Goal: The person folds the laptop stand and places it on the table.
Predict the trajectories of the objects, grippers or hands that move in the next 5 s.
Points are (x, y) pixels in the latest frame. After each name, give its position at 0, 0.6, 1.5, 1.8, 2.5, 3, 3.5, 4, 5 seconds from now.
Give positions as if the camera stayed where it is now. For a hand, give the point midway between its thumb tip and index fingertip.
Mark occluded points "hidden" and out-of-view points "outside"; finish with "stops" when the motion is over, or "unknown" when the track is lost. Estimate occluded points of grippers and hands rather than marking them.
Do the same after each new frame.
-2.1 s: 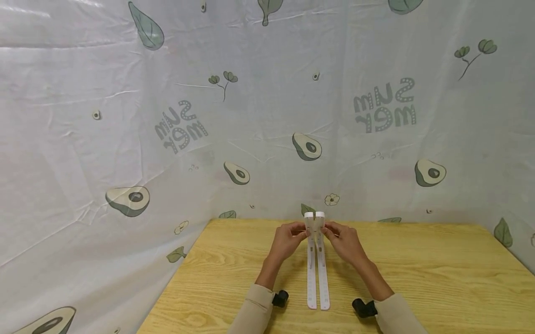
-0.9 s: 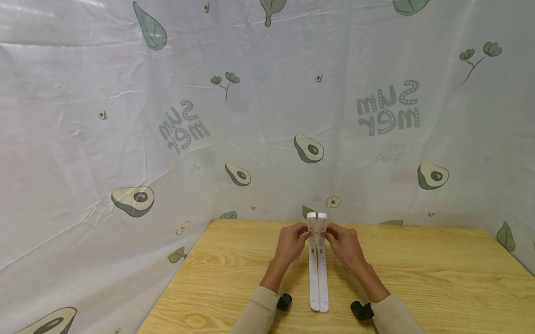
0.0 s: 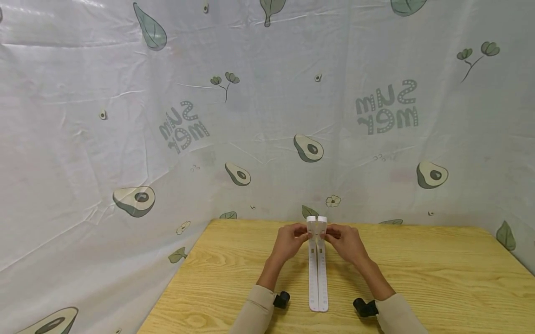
left hand: (306, 232) (305, 233) (303, 231) (302, 232) (302, 239) (302, 241) (304, 249) (306, 254) (306, 254)
right hand: (315, 233) (316, 233) (318, 235) (318, 236) (319, 242) (320, 241) (318, 249) (317, 252) (316, 255)

